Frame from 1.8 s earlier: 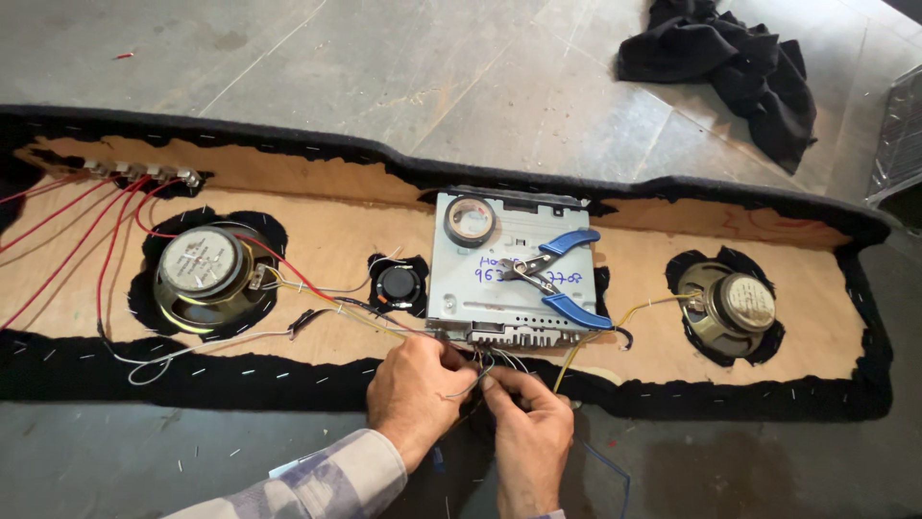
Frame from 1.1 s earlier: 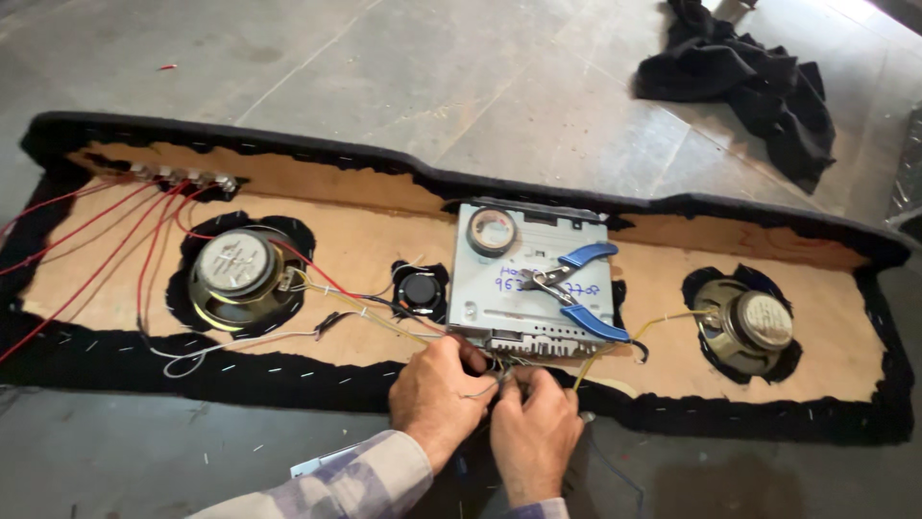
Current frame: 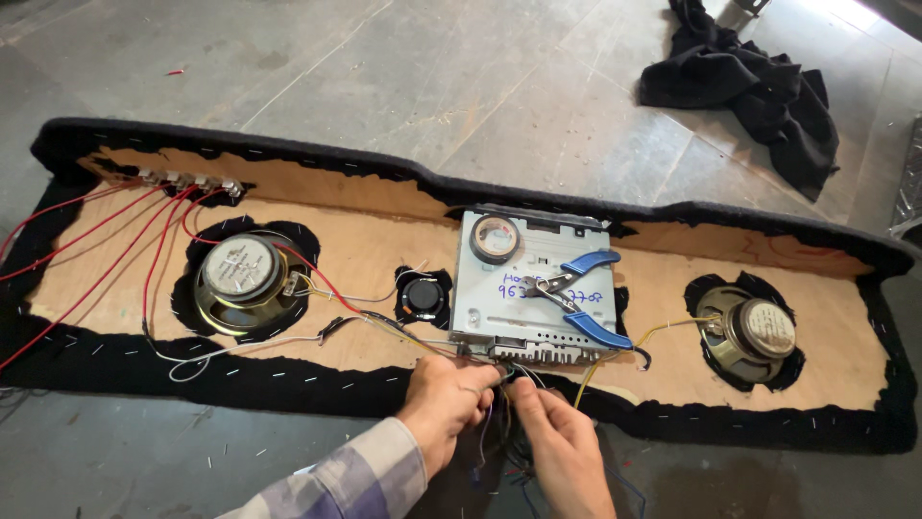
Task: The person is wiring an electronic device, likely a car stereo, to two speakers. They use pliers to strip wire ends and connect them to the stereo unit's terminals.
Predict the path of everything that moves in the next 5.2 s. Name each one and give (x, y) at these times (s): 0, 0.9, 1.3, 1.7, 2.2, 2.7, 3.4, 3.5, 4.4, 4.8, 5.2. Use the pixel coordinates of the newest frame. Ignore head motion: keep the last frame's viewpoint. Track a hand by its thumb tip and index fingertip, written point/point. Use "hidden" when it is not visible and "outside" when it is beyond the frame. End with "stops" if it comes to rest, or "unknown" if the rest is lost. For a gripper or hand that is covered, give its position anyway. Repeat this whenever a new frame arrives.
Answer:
bundle of multicolored stereo wires: (507, 396) (502, 407) (505, 413) (512, 422) (507, 424) (505, 421) (509, 423) (511, 423) (509, 416) stops
left hand: (497, 370)/(493, 383) (501, 382)/(494, 408) (455, 383)/(430, 419) (397, 372)/(373, 375) (378, 345)/(365, 348) (371, 333)/(362, 333) (366, 357)/(343, 361) (366, 359)/(347, 362) (463, 499)/(423, 518) (510, 422)/(516, 435) (504, 420)/(517, 436)
right hand: (517, 389)/(501, 392) (514, 383)/(501, 385) (519, 389)/(515, 395) (520, 394)/(516, 394) (543, 403)/(526, 408) (522, 458)/(528, 460) (567, 451)/(568, 443) (574, 451)/(576, 441) (528, 460)/(534, 449) (545, 463)/(530, 455) (535, 447)/(512, 455)

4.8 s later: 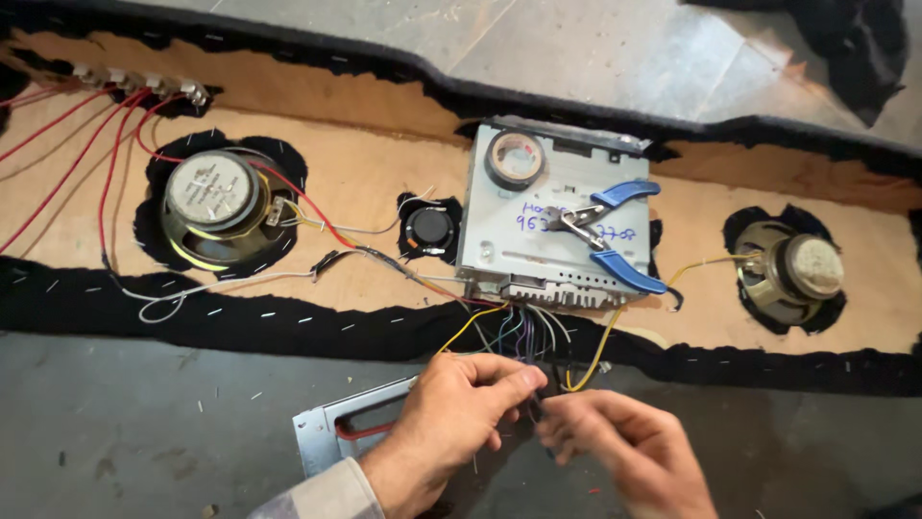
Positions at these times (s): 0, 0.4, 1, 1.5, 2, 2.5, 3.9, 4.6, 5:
bundle of multicolored stereo wires: (530, 363) (529, 366) (523, 365) (529, 363) (534, 369) (533, 369) (541, 385) (537, 389) (539, 393)
left hand: (539, 373)/(543, 386) (530, 370)/(544, 387) (518, 379)/(514, 390) (436, 314)/(441, 357) (404, 308)/(402, 360) (482, 421)/(494, 395) (517, 376)/(520, 386) (503, 402)/(507, 391) (530, 412)/(541, 421)
right hand: (575, 416)/(556, 406) (563, 399)/(535, 405) (553, 395)/(542, 402) (633, 374)/(626, 374) (632, 385)/(617, 394) (600, 408)/(568, 397) (597, 403)/(607, 367) (596, 405)/(592, 373) (592, 405)/(583, 377)

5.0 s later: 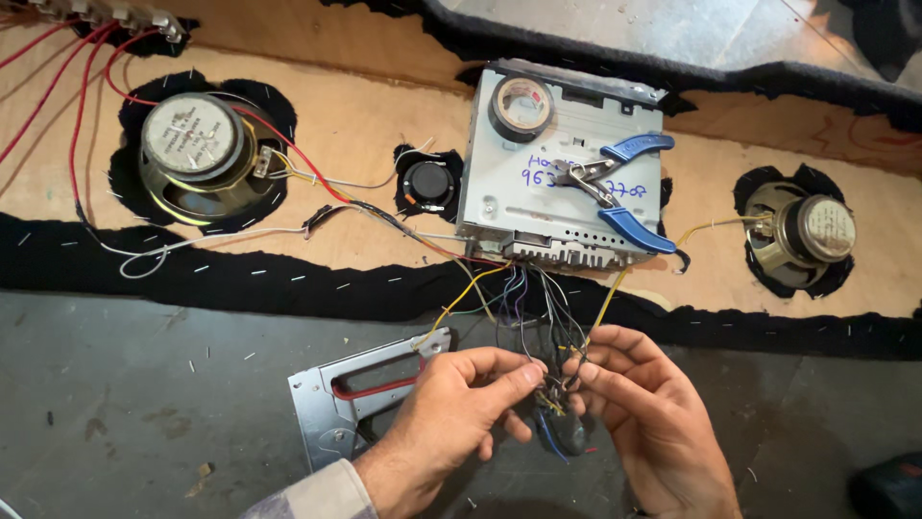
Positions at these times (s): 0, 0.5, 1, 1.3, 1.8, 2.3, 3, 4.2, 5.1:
bundle of multicolored stereo wires: (545, 352) (541, 352) (538, 349) (537, 348) (540, 347) (542, 346) (535, 329) (530, 339) (524, 329)
left hand: (536, 371)/(546, 380) (532, 382)/(544, 379) (533, 382)/(544, 376) (535, 397)/(546, 383) (535, 378)/(552, 381) (546, 340)/(556, 359) (532, 343)/(530, 357) (510, 346)/(509, 357) (507, 316)/(523, 333)
right hand: (600, 364)/(590, 336) (595, 366)/(586, 341) (591, 372)/(585, 342) (597, 376)/(597, 354) (630, 393)/(633, 375) (580, 396)/(576, 378) (536, 381)/(547, 397) (529, 394)/(541, 394) (548, 383)/(535, 384)

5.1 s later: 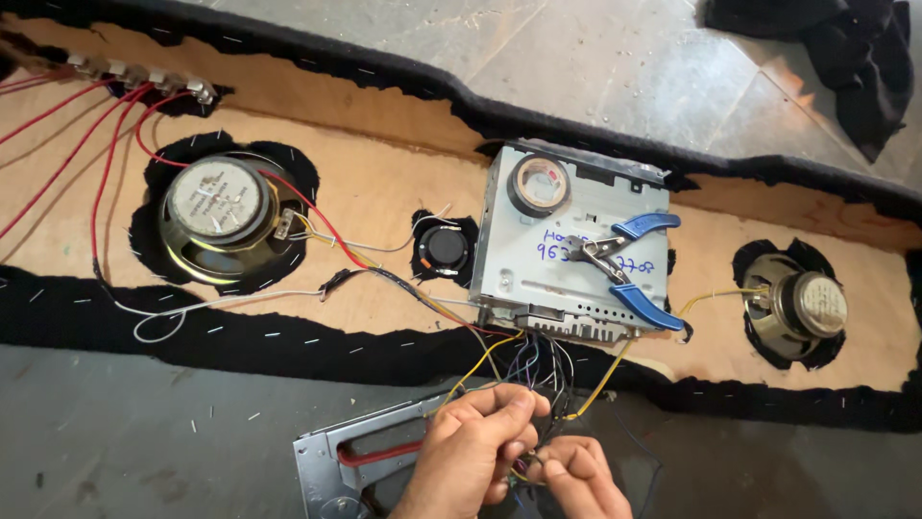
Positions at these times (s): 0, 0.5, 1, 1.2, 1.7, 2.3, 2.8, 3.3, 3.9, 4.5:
left hand: (524, 397)/(539, 414) (489, 381)/(503, 390) (497, 387)/(512, 392) (491, 383)/(508, 390) (519, 389)/(531, 388) (523, 414)/(529, 391) (507, 501)/(525, 435) (525, 508)/(548, 441) (525, 497)/(555, 415) (525, 487)/(551, 401)
right hand: (557, 456)/(544, 456) (558, 425)/(509, 460) (538, 429)/(496, 421) (531, 429)/(487, 411) (543, 453)/(556, 449) (523, 464)/(521, 457) (551, 469)/(540, 473) (571, 477)/(580, 460) (581, 436)/(559, 475) (549, 473)/(548, 473)

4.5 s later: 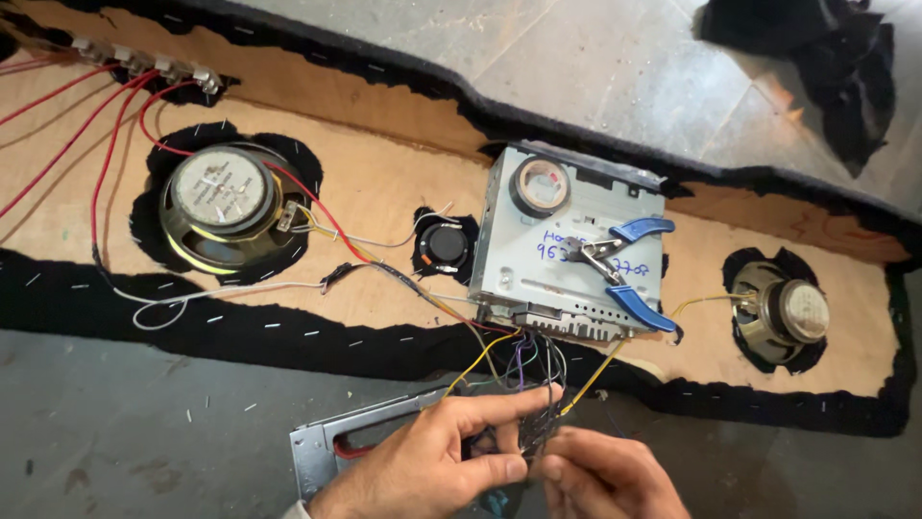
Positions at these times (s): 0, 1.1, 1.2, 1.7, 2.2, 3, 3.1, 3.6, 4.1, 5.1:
blue-handled wire stripper pliers: (618, 268) (618, 268) (618, 268) (618, 268) (618, 268) (618, 268) (618, 268) (618, 268) (618, 268) outside
bundle of multicolored stereo wires: (536, 404) (537, 403) (538, 405) (538, 406) (541, 404) (532, 398) (529, 398) (530, 410) (524, 421) (515, 425)
left hand: (524, 478)/(550, 396) (541, 486)/(564, 378) (530, 489)/(552, 383) (531, 492)/(561, 386) (533, 495)/(563, 385) (539, 449)/(517, 448) (531, 452)/(511, 452) (539, 496)/(513, 488) (488, 508)/(475, 500) outside/(469, 513)
right hand: (545, 467)/(543, 468) (547, 456)/(567, 449) (563, 472)/(563, 459) (562, 448)/(549, 470) (574, 465)/(564, 445) (572, 418)/(561, 436) (588, 414)/(578, 436) (621, 444)/(606, 447) (659, 322)/(679, 308) outside/(535, 486)

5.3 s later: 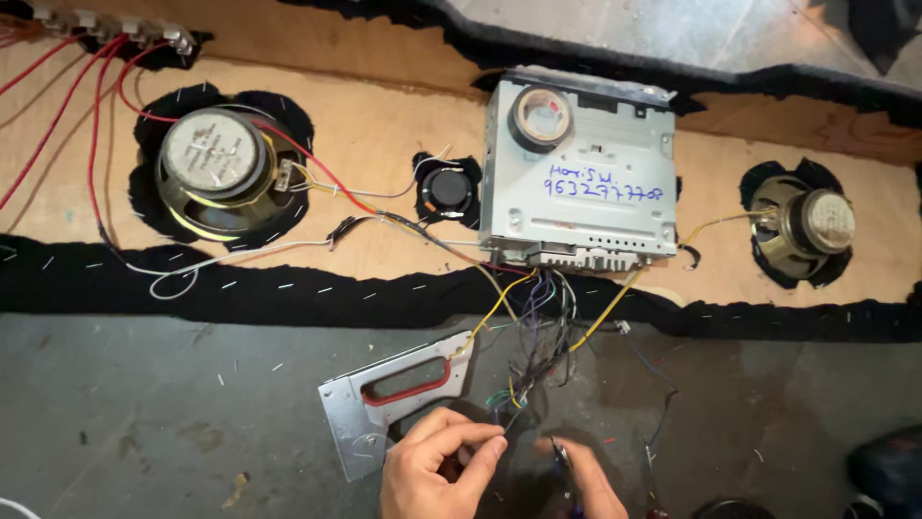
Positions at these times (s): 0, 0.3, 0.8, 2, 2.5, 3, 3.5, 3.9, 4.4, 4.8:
blue-handled wire stripper pliers: (571, 483) (528, 479) (527, 470) (574, 480) (576, 470) (568, 473) (584, 441) (527, 483) (515, 470) (534, 467)
left hand: (497, 442)/(496, 425) (494, 443)/(493, 429) (495, 450)/(495, 435) (487, 514)/(464, 508) (483, 389)/(479, 383) (512, 410)/(526, 372) (523, 422)/(526, 397) (510, 415)/(510, 404) (487, 426)/(480, 420) (490, 426)/(482, 422)
right hand: (548, 466)/(545, 424) (521, 510)/(504, 445) (545, 516)/(531, 445) outside/(548, 470) outside/(555, 455) (574, 516)/(547, 454) (557, 444)/(561, 420) (522, 502)/(508, 454) (520, 514)/(489, 471) (540, 514)/(508, 468)

